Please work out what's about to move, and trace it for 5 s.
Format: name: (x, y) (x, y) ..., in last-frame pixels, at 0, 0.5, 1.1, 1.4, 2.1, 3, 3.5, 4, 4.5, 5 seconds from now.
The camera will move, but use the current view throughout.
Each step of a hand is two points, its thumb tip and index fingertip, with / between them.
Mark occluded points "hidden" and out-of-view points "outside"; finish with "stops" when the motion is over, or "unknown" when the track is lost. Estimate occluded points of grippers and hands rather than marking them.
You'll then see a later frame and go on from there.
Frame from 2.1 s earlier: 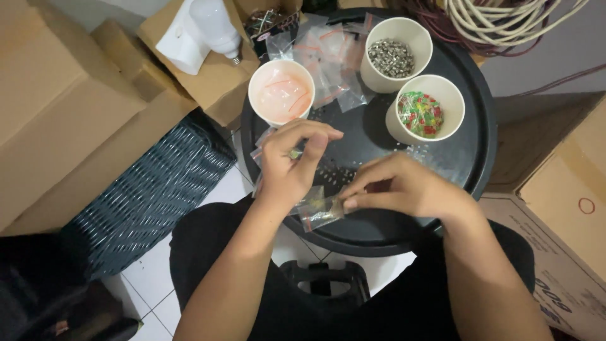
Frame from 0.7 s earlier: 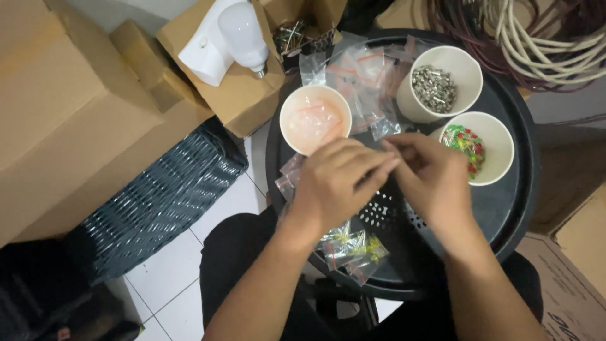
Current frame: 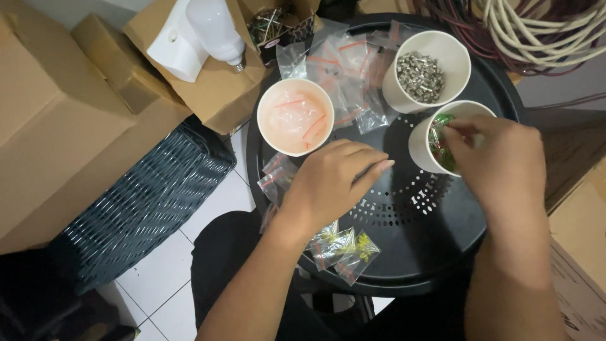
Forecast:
left hand: (386, 167)/(387, 160) (387, 169)/(383, 161) (357, 141)/(366, 129) (364, 147)/(365, 133) (364, 150)/(365, 136) (372, 156)/(366, 136) (374, 157)/(367, 137) (374, 158)/(367, 138) (372, 157)/(367, 137) (392, 167)/(391, 146)
right hand: (450, 132)/(453, 125) (451, 147)/(449, 126) (459, 138)/(454, 129) (452, 131)/(458, 106) (460, 143)/(452, 133) (450, 127)/(466, 108) (473, 145)/(457, 125) (471, 145)/(453, 125) (462, 120)/(467, 113) (415, 159)/(420, 148)

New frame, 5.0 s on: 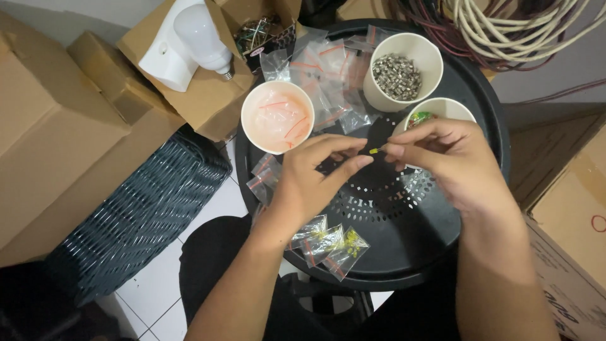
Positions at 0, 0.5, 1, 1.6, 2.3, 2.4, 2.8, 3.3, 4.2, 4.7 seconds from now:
left hand: (367, 162)/(366, 142) (353, 150)/(359, 140) (332, 158)/(344, 138) (338, 168)/(340, 139) (374, 142)/(378, 132) (380, 140)/(383, 133) (381, 129)/(385, 128) (391, 147)/(393, 136) (340, 168)/(345, 163) (341, 175)/(340, 168)
right hand: (390, 154)/(394, 143) (384, 157)/(382, 144) (432, 118)/(430, 120) (456, 119)/(447, 111) (423, 124)/(426, 120) (421, 122)/(424, 119) (429, 123)/(433, 119) (406, 146)/(393, 142) (431, 125)/(426, 124) (474, 96)/(469, 103)

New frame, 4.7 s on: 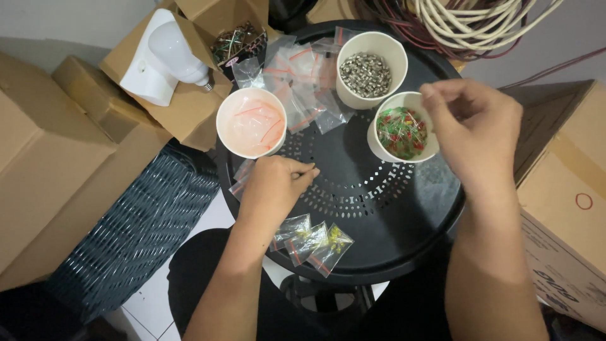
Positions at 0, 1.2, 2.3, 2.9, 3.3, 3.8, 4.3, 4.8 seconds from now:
yellow LED: hidden hidden (362, 145) (338, 151) hidden hidden hidden hidden
left hand: (316, 174)/(315, 167) (330, 167)/(320, 155) (352, 151)/(353, 133) (335, 152)/(335, 148) (318, 173)/(320, 176) (328, 183)/(319, 178) (337, 176)/(326, 170) (338, 175)/(328, 167)
right hand: (428, 87)/(425, 95) (400, 136)/(390, 113) (389, 155)/(375, 126) (403, 137)/(404, 108) (419, 113)/(430, 89) (411, 112)/(426, 92) (413, 113)/(411, 106) (408, 126)/(397, 111)

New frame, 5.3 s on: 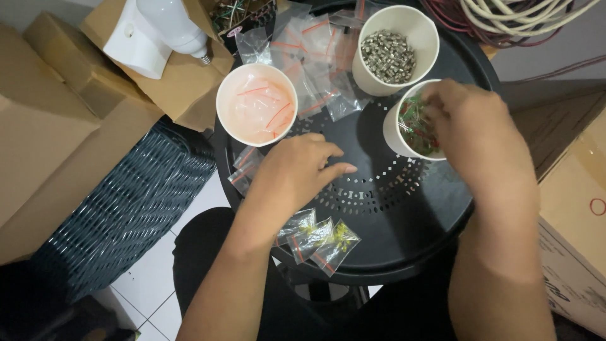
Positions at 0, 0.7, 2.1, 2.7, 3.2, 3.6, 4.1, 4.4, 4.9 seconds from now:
yellow LED: hidden hidden hidden hidden (395, 125) (378, 134) (373, 132) (359, 127) hidden
left hand: (352, 167)/(338, 157) (358, 159)/(350, 152) (363, 163)/(354, 156) (362, 163)/(353, 156) (375, 152)/(370, 119) (367, 143)/(370, 119) (369, 141)/(367, 110) (364, 135)/(367, 115) (349, 170)/(354, 169)
right hand: (443, 112)/(429, 101) (448, 87)/(461, 65) (432, 125)/(421, 105) (434, 113)/(436, 97) (419, 116)/(435, 83) (386, 131)/(402, 104) (379, 125)/(379, 123) (393, 107)/(397, 108) (411, 97)/(413, 100)

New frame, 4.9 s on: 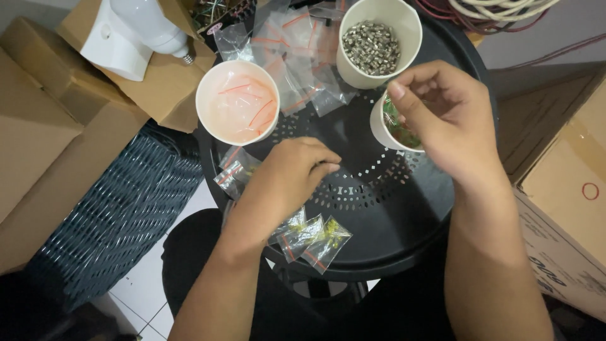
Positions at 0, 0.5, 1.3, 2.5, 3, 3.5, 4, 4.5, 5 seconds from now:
left hand: (335, 165)/(340, 164) (325, 159)/(331, 155) (350, 166)/(340, 147) (366, 151)/(361, 128) (364, 152)/(359, 132) (365, 152)/(360, 133) (363, 152)/(359, 133) (364, 155)/(360, 133) (360, 149)/(357, 127)
right hand: (392, 88)/(394, 91) (405, 78)/(406, 84) (439, 128)/(427, 123) (413, 107)/(409, 100) (414, 93)/(408, 85) (436, 106)/(429, 102) (421, 108)/(414, 94) (417, 105)/(409, 80) (416, 109)/(407, 95)

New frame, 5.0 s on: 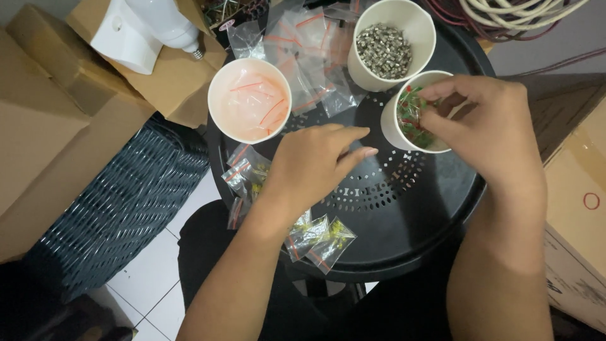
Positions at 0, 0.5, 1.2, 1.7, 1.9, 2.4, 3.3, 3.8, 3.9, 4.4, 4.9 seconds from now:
yellow LED: hidden hidden hidden hidden hidden hidden hidden hidden hidden (396, 106) (369, 121)
left hand: (371, 152)/(368, 130) (371, 152)/(367, 131) (354, 124)/(354, 121) (291, 101)/(359, 105) (294, 102)/(359, 107) (319, 108)/(366, 125) (358, 119)/(374, 120) (360, 119)/(375, 121) (360, 121)/(376, 120) (366, 125)/(366, 104) (362, 121)/(361, 114)
right hand: (428, 114)/(419, 100) (430, 108)/(428, 97) (404, 112)/(407, 109) (407, 108)/(408, 105) (408, 109)/(407, 104) (430, 96)/(423, 100) (410, 126)/(409, 98) (429, 127)/(410, 106) (429, 123)/(414, 104) (415, 112)/(415, 92) (381, 127)/(383, 105)

